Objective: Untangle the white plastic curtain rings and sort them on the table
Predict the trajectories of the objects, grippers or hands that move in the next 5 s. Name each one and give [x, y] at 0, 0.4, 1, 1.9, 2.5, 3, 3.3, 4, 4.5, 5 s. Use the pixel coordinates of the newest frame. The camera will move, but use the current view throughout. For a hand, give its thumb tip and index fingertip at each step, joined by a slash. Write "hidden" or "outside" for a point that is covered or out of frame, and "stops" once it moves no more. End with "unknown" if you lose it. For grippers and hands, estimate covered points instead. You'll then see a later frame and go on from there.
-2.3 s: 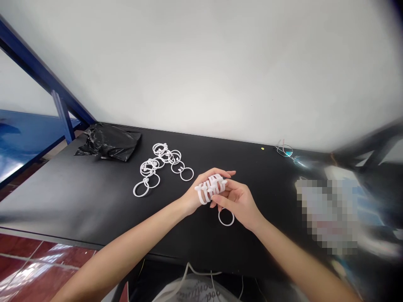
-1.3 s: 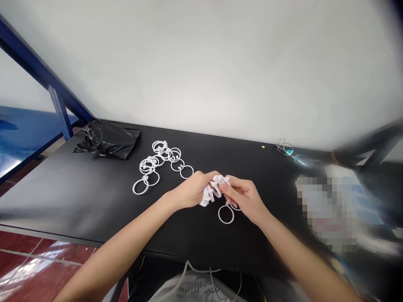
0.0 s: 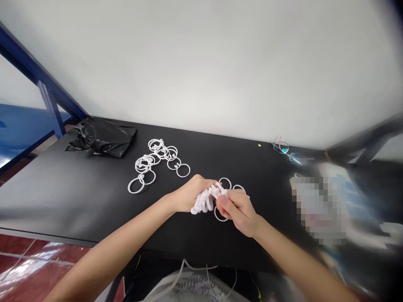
large bunch of white curtain rings: [207, 199] [203, 190] [196, 179] [207, 184] [204, 183] [160, 163] stops
small bunch of white curtain rings: hidden hidden hidden hidden hidden [238, 194] [238, 196] [231, 193] [226, 184] [218, 171]
left hand: [216, 198]/[209, 201] [218, 182]/[210, 197] [211, 167]/[217, 171] [209, 186]/[214, 190] [203, 179]/[212, 172] [161, 163]/[160, 156] [169, 159]/[166, 154] [201, 198]/[204, 202] [208, 177]/[205, 174] [206, 166]/[207, 164]
right hand: [219, 196]/[224, 217] [226, 172]/[228, 194] [192, 159]/[196, 168] [200, 193]/[201, 201] [210, 194]/[205, 189] [239, 198]/[240, 197] [239, 196]/[241, 199] [236, 203]/[234, 207] [229, 193]/[226, 193] [219, 178]/[219, 183]

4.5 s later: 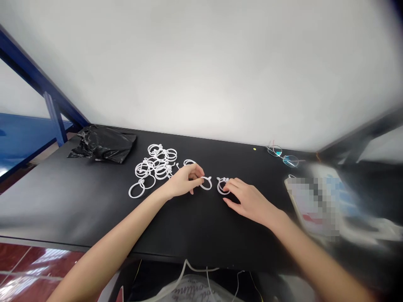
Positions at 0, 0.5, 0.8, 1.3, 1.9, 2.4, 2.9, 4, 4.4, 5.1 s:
small bunch of white curtain rings: [224, 186] [216, 174] [205, 177] [214, 190] [214, 192] [210, 184] [215, 194] [207, 202] [203, 193] [202, 192]
left hand: [206, 180]/[204, 177] [205, 169]/[206, 168] [206, 173]/[208, 165] [219, 204]/[219, 168] [221, 201]/[227, 178] [212, 191]/[219, 173] [207, 180]/[213, 176] [223, 212]/[225, 210] [218, 191]/[220, 192] [212, 188]/[220, 182]
right hand: [227, 195]/[224, 195] [218, 180]/[217, 185] [220, 183]/[217, 184] [210, 188]/[208, 180] [217, 176]/[212, 189] [215, 195]/[210, 188] [213, 197]/[219, 197] [212, 196]/[203, 189] [217, 196]/[217, 192] [193, 208]/[200, 203]

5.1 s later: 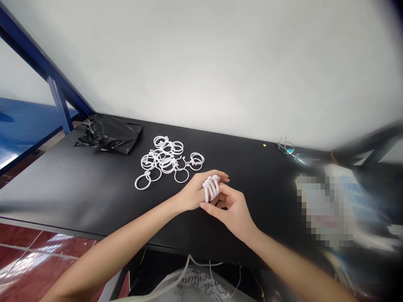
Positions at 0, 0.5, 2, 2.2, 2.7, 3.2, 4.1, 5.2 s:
small bunch of white curtain rings: [211, 188] [211, 184] [201, 172] [202, 158] hidden hidden hidden hidden
pile of white curtain rings: [167, 160] [167, 160] [167, 160] [167, 160] [176, 163] [209, 175] [218, 177] [232, 170]
left hand: [221, 184]/[229, 178] [214, 188]/[216, 192] [175, 183]/[187, 158] [150, 146]/[154, 139] [178, 147]/[179, 141] [224, 158]/[225, 156] [203, 160]/[204, 154] [215, 167]/[210, 168]
right hand: [201, 204]/[208, 200] [209, 188]/[208, 205] [199, 173]/[204, 193] [193, 166]/[198, 174] [189, 178]/[193, 159] [211, 184]/[221, 158] [230, 169]/[229, 163] [234, 180]/[239, 168]

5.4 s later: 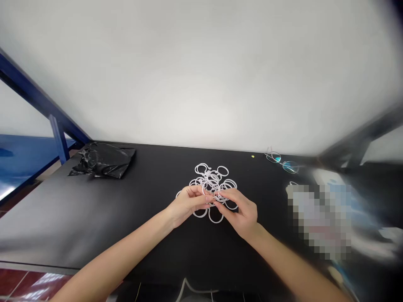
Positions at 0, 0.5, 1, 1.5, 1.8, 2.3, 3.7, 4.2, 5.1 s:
white plastic curtain ring: [208, 192] [206, 200] [200, 209] [166, 170] [163, 170] stops
white plastic curtain ring: hidden hidden [182, 198] [182, 198] [182, 198] [178, 192] hidden [166, 176] [163, 180]
white plastic curtain ring: [185, 209] [185, 209] [185, 209] [185, 209] [185, 209] [185, 209] [185, 209] [185, 209] [188, 217]
left hand: [213, 197]/[208, 198] [215, 215]/[214, 185] [209, 213]/[208, 211] [177, 169]/[174, 168] [175, 171]/[175, 166] [183, 187]/[182, 190] [187, 176]/[186, 187] [177, 168]/[175, 173] [190, 207]/[186, 209]
right hand: [218, 202]/[219, 194] [218, 207]/[214, 203] [214, 220]/[206, 217] [227, 200]/[223, 188] [228, 195]/[224, 188] [227, 195]/[222, 191] [218, 205]/[213, 198] [222, 198]/[217, 198] [220, 203]/[216, 202]

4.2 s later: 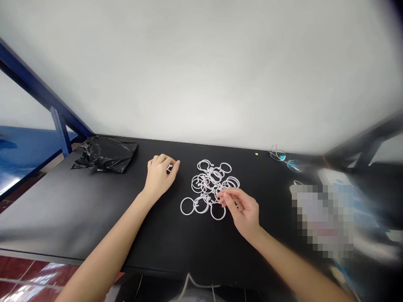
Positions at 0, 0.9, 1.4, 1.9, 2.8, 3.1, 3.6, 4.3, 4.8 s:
white plastic curtain ring: [187, 206] [190, 213] [205, 209] [206, 214] [171, 170] [171, 173] [170, 178] stops
left hand: [180, 164]/[177, 169] [192, 203]/[189, 205] [209, 197]/[210, 200] [216, 212]/[218, 207] [181, 164]/[177, 169] [179, 167]/[177, 170] [200, 196]/[189, 199] [204, 196]/[205, 200] [205, 196]/[214, 193]
right hand: [225, 195]/[220, 195] [223, 200]/[219, 199] [217, 206]/[215, 204] [214, 212]/[211, 212] [223, 204]/[218, 200] [222, 203]/[216, 202] [223, 201]/[218, 200] [217, 202]/[213, 200] [218, 205]/[213, 205]

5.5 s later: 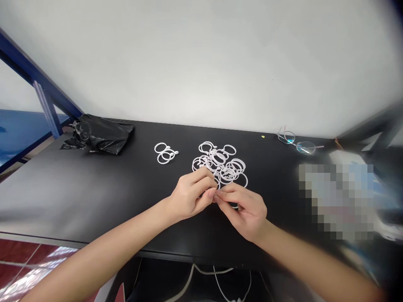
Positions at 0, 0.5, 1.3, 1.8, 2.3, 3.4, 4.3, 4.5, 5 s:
white plastic curtain ring: [211, 186] [167, 151] stops
white plastic curtain ring: hidden [210, 185] [214, 181] [205, 193] [212, 192] [167, 154] [163, 165] stops
white plastic curtain ring: [227, 192] [227, 192] [227, 192] [227, 192] hidden [233, 197] [223, 186] [218, 180] [216, 183]
left hand: [215, 190]/[217, 193] [179, 147]/[174, 151] [209, 170]/[206, 180] [216, 174]/[195, 193] [221, 202]/[220, 193] [177, 148]/[171, 153] [225, 190]/[225, 174] [221, 187]/[223, 171] [222, 191]/[222, 177]
right hand: [218, 196]/[212, 200] [211, 196]/[206, 196] [218, 191]/[215, 197] [224, 191]/[220, 179] [224, 198]/[219, 197] [227, 207]/[240, 206] [220, 194]/[221, 200] [222, 192]/[220, 192] [227, 186]/[222, 182]

